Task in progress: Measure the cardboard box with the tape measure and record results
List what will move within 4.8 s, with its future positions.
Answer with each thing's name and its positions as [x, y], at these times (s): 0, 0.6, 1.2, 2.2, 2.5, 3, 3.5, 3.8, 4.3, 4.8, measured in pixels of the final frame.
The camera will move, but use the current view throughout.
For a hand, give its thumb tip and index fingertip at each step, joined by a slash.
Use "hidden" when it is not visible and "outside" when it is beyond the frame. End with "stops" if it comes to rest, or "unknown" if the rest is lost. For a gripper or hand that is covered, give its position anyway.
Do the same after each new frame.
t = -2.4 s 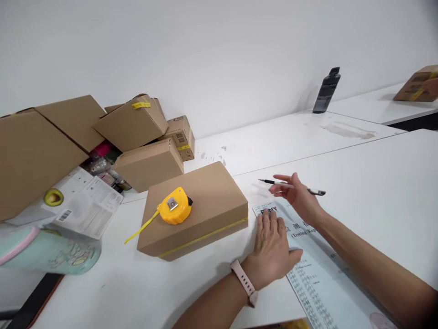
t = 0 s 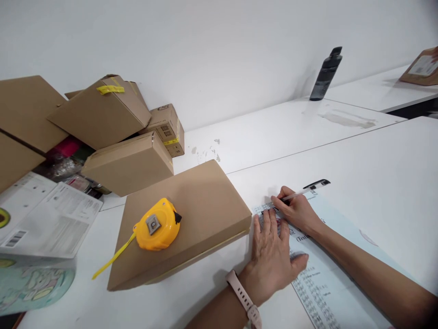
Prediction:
black and clear pen: [302, 191] [302, 191] [303, 191] [303, 190] [303, 190] [304, 189] [305, 188] [305, 187] [305, 188] [291, 206]
right hand: [272, 197]/[282, 204] [271, 198]/[281, 205] [272, 197]/[282, 204] [274, 197]/[283, 203] [275, 197]/[284, 202] [275, 197]/[283, 203] [276, 197]/[284, 202] [277, 197]/[285, 202] [276, 197]/[285, 202] [285, 196]/[271, 194]

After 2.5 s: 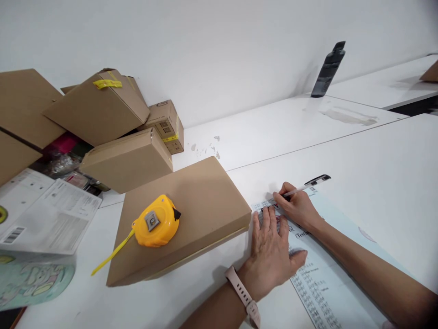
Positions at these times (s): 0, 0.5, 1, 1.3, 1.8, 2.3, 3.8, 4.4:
yellow tape measure: [157, 221] [157, 221] [157, 221] [157, 221] [157, 221] [157, 221] [179, 274] [107, 223]
black and clear pen: [303, 187] [304, 186] [305, 185] [305, 185] [305, 186] [291, 204] hidden hidden
right hand: [274, 194]/[283, 199] [274, 194]/[283, 200] [276, 194]/[283, 199] [276, 194]/[284, 199] [276, 194]/[285, 199] [285, 193]/[271, 191] [261, 260]/[268, 265] [218, 169]/[230, 184]

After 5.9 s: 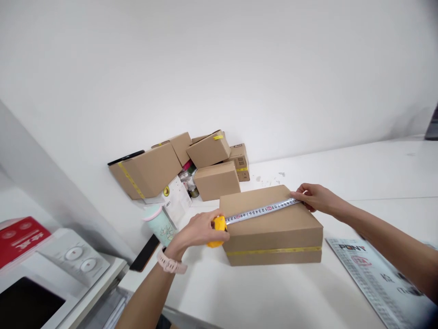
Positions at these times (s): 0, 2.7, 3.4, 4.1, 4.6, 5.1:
yellow tape measure: [218, 230] hidden [217, 255] [259, 272] [307, 291] [305, 318]
plain cardboard box with yellow tape seam: [270, 226] [270, 226] [289, 233] [283, 219] stops
right hand: [286, 194]/[299, 200] [296, 178]/[287, 181] [307, 192]/[304, 194] [298, 180]/[299, 190] [299, 184]/[278, 183] [302, 189]/[279, 187]

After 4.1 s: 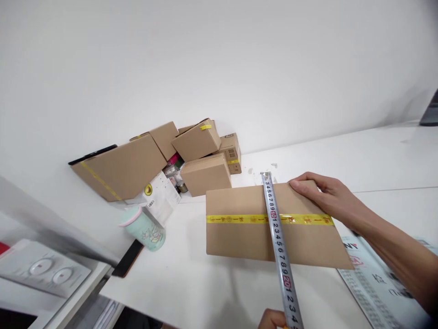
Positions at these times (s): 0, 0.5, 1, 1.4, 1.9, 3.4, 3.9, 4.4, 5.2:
yellow tape measure: [250, 284] [297, 305] outside [296, 324] [297, 322] hidden hidden [252, 298] [241, 218]
plain cardboard box with yellow tape seam: [272, 223] [271, 222] [269, 226] [269, 227] [269, 227] [262, 241] [251, 223] stops
black and clear pen: [380, 251] [380, 251] [380, 251] [380, 251] [380, 251] [380, 251] [380, 251] [380, 251] [434, 215]
right hand: [291, 180]/[292, 191] [292, 185]/[268, 182] [295, 190]/[269, 187] [294, 191]/[269, 188] [295, 191]/[269, 188] [327, 279]/[289, 260] unknown

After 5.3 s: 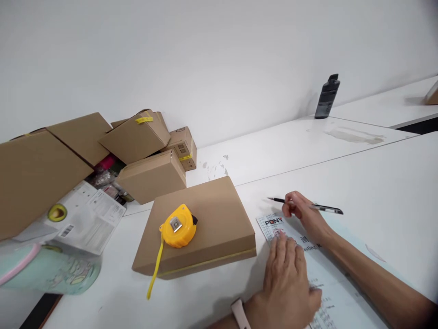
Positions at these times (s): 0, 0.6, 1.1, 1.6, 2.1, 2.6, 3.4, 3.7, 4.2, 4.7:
black and clear pen: [306, 205] [296, 202] [292, 193] [291, 195] stops
left hand: [327, 299]/[304, 248] [316, 271]/[292, 232] [316, 263]/[291, 230] stops
right hand: [290, 192]/[283, 202] [271, 205]/[274, 207] [275, 207]/[285, 216] [275, 209]/[283, 217] [274, 210]/[283, 218] [275, 210]/[284, 217] stops

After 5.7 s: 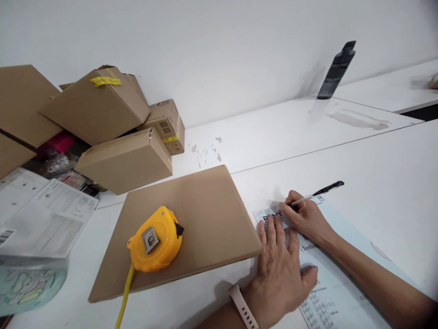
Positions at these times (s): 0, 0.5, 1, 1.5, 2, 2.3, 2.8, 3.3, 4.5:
yellow tape measure: [155, 240] [155, 240] [155, 240] [155, 240] [156, 240] outside outside [20, 274] [47, 269]
black and clear pen: [313, 196] [313, 196] [326, 198] [297, 227] stops
left hand: [320, 266]/[291, 228] [321, 267]/[292, 228] [321, 267]/[292, 228] [321, 274]/[323, 270] [175, 246]/[151, 216] outside outside [29, 251]/[60, 230] [28, 268]/[60, 241]
right hand: [280, 204]/[289, 211] [280, 203]/[289, 210] [282, 197]/[287, 203] [299, 200]/[279, 184] [301, 194]/[287, 182] [317, 253]/[271, 249] [353, 299]/[329, 297] [235, 189]/[255, 203] [227, 189]/[232, 192]

